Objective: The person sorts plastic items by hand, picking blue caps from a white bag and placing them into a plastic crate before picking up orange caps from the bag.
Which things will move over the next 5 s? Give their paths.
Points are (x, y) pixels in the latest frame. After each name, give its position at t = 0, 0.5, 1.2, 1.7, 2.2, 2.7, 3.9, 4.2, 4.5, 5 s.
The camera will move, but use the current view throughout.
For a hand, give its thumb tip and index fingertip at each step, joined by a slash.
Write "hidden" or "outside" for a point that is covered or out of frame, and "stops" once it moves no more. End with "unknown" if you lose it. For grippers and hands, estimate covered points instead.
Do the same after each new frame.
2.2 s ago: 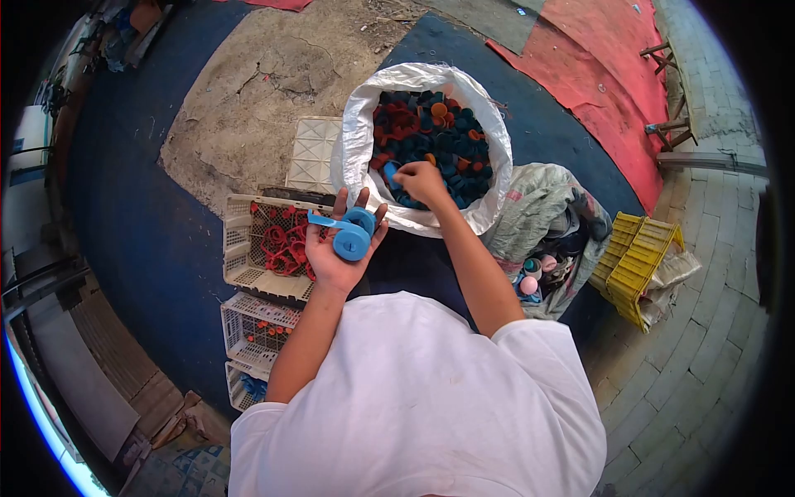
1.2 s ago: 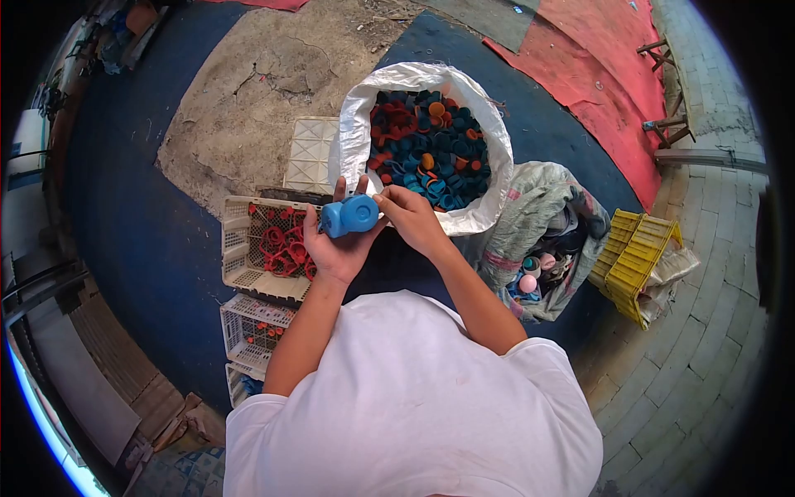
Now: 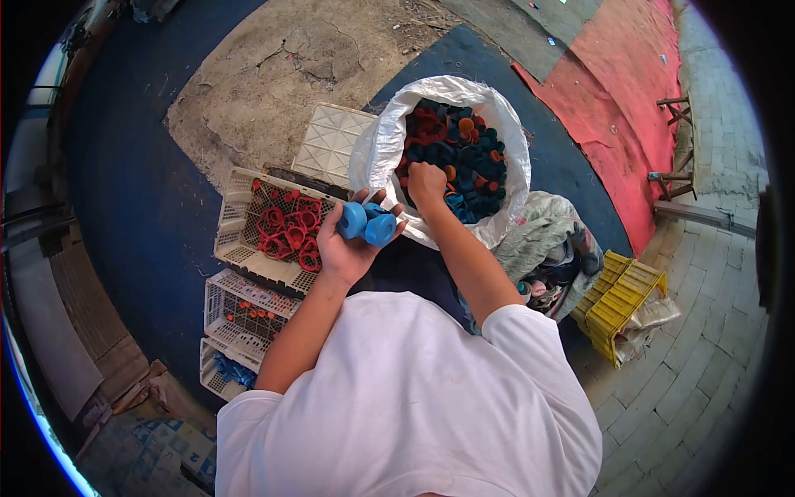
handful of blue plastic caps: (366, 224) (363, 220) (396, 212) (418, 203) (402, 201) (387, 223) (409, 211) (424, 199) (425, 197) (345, 248)
blue plastic cap: (381, 230) (378, 227) (411, 223) (433, 213) hidden hidden hidden hidden hidden hidden
blue plastic cap: hidden (442, 168) (498, 184) (471, 207) (403, 220) (379, 244) (398, 236) (416, 230) (424, 227) (357, 273)
blue cap with tear strip: hidden hidden hidden hidden hidden (425, 160) (417, 216) (447, 211) (456, 207) (364, 240)
left hand: (336, 201)/(365, 191) (334, 197)/(365, 187) (376, 184)/(407, 181) (398, 170)/(427, 172) (383, 173)/(414, 166) (365, 192)/(394, 179) (392, 186)/(403, 166) (388, 167)/(423, 148) (389, 162)/(420, 150) (304, 244)/(309, 216)
right hand: (415, 174)/(415, 176) (447, 169)/(451, 171) (511, 190)/(505, 200) (490, 204)/(476, 206) (414, 229)/(423, 213) (427, 168)/(432, 170) (444, 202)/(444, 189) (481, 200)/(468, 165) (482, 192)/(473, 160) (367, 227)/(353, 197)

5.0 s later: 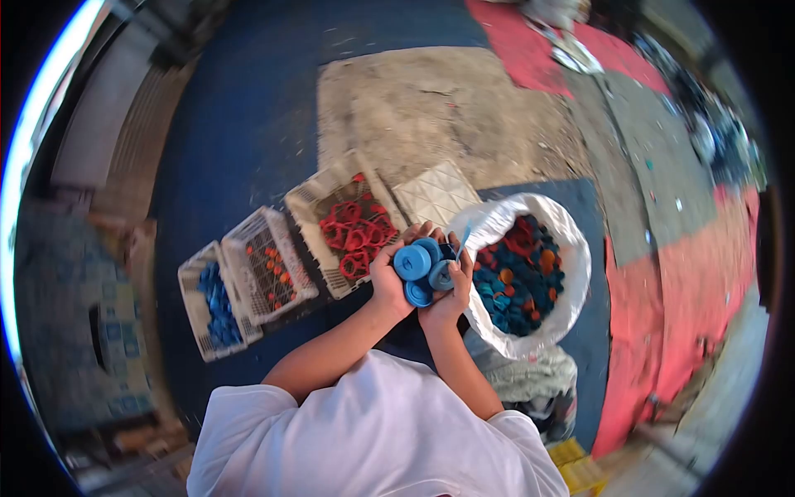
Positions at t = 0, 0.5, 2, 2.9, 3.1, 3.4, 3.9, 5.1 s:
handful of blue plastic caps: (421, 270) (302, 341) (210, 370) (214, 338) (215, 337) hidden hidden hidden
blue plastic cap: (417, 293) (307, 362) (210, 379) hidden hidden hidden hidden hidden
blue cap with tear strip: (442, 275) (310, 343) (208, 365) hidden hidden hidden hidden hidden
left hand: (399, 243)/(418, 227) (272, 339)/(271, 313) (194, 375)/(192, 362) (204, 345)/(219, 340) (203, 347)/(220, 344) (185, 350)/(196, 342) (191, 346)/(199, 342) (299, 328)/(313, 334)
right hand: (455, 266)/(455, 240) (306, 327)/(298, 315) (199, 353)/(203, 348) (207, 335)/(216, 330) (208, 336)/(220, 330) (201, 336)/(211, 331) (219, 358)/(222, 355) (397, 416)/(398, 409)

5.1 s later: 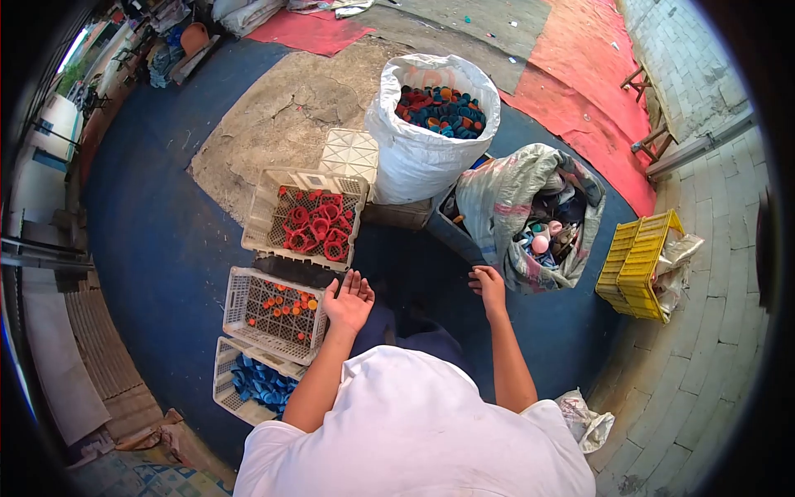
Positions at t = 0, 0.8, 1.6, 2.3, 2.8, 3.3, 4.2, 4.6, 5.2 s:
bunch of blue caps with strips: hidden hidden hidden hidden hidden hidden hidden (424, 100) (458, 75)
left hand: (335, 279)/(350, 272) (363, 113)/(376, 116) (387, 95)/(377, 96) (365, 83)/(359, 82) (363, 94)/(360, 93) (359, 101)/(357, 98) (362, 109)/(362, 107) (375, 95)/(376, 93) (424, 66)/(420, 77)
right hand: (478, 270)/(473, 268) (445, 167)/(444, 168) (431, 124)/(433, 130) (390, 121)/(384, 116) (396, 121)/(391, 108) (396, 123)/(393, 106) (397, 108)/(396, 102) (425, 95)/(425, 93) (467, 71)/(462, 70)

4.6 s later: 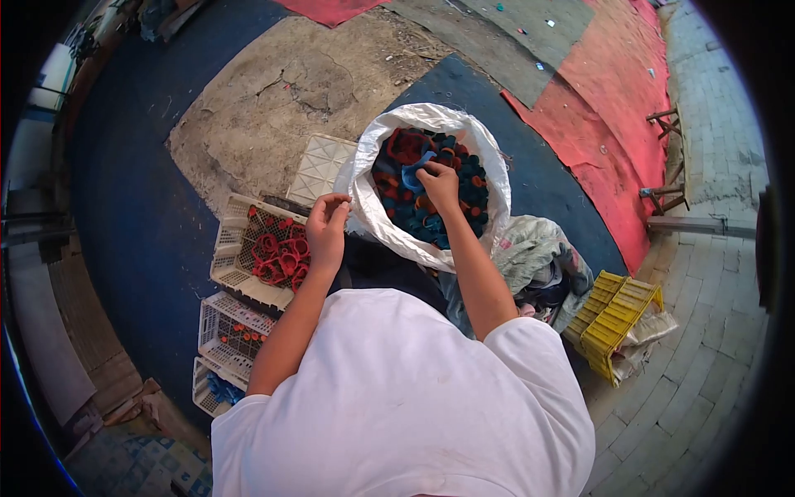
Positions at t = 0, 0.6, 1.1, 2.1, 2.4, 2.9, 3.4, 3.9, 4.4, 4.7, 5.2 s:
bunch of blue caps with strips: (416, 175) (467, 186) (449, 200) (412, 195) (400, 196) (400, 201) (391, 202) (386, 198) stops
left hand: (344, 204)/(346, 198) (421, 167)/(415, 164) (386, 158)/(405, 166) (392, 166)/(421, 166) (380, 170)/(414, 168) (374, 171)/(413, 163) (377, 176)/(396, 170) (370, 172)/(393, 163) (364, 172)/(387, 160) stops
right hand: (419, 171)/(421, 162) (481, 185)/(474, 177) (467, 195)/(464, 185) (406, 202)/(412, 191) (395, 218)/(392, 203) (382, 226)/(375, 213) (443, 188)/(447, 181) (450, 191)/(455, 192) (418, 172)/(426, 164) (420, 182)/(429, 173) (446, 163)/(450, 167)

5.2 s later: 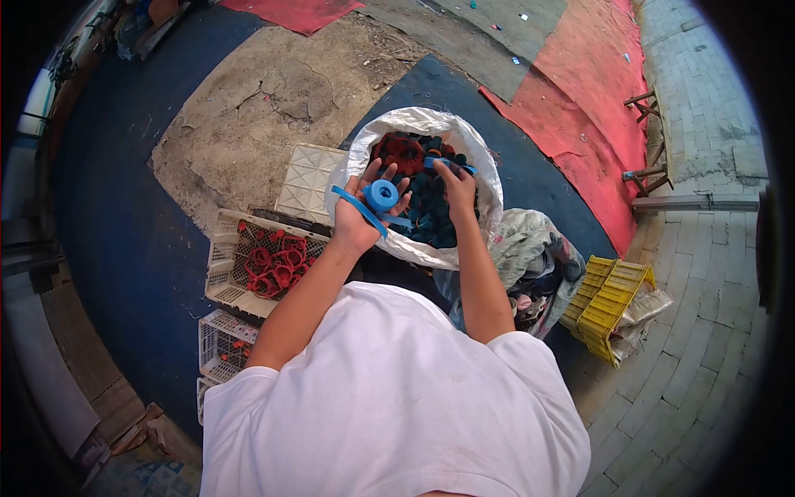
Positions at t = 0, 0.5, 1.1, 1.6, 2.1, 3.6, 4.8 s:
blue cap with tear strip: (439, 164) (469, 174) (380, 211) (373, 199) hidden hidden hidden
left hand: (355, 175)/(380, 160) (363, 175)/(393, 160) (363, 178)/(395, 162) (364, 177)/(389, 162) (366, 176)/(393, 162) (363, 186)/(390, 175) (366, 177)/(393, 167)
right hand: (437, 164)/(439, 168) (474, 178)/(474, 184) (374, 232)/(391, 192) (378, 234)/(395, 189) (389, 184)/(420, 149) (410, 150)/(427, 129) (454, 186)/(467, 183)

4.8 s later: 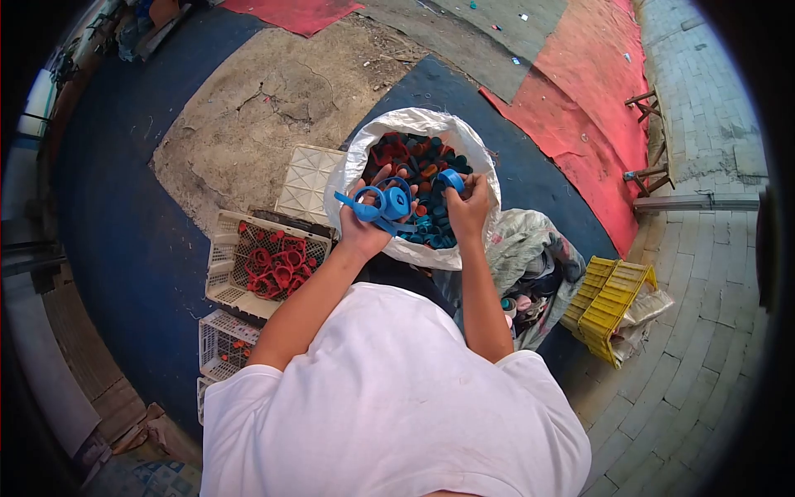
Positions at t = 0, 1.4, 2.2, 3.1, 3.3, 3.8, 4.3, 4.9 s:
bunch of blue caps with strips: (385, 205) (423, 219) (311, 343) (323, 486) (319, 489) (275, 477) (243, 463) (222, 444)
blue plastic cap: (451, 181) (433, 201) (308, 323) (314, 484) (310, 486) (266, 472) hidden hidden
left hand: (362, 177)/(389, 167) (386, 195)/(417, 178) (274, 358)/(278, 325) (317, 494)/(306, 487) outside/(304, 490) (272, 484)/(264, 476) (238, 467)/(232, 460) (223, 452)/(219, 444)
right hand: (451, 186)/(465, 183) (445, 204)/(438, 184) (313, 327)/(300, 304) (316, 490)/(304, 475) (312, 492)/(301, 478) (268, 477)/(261, 466) (234, 463)/(231, 447) (211, 442)/(212, 433)

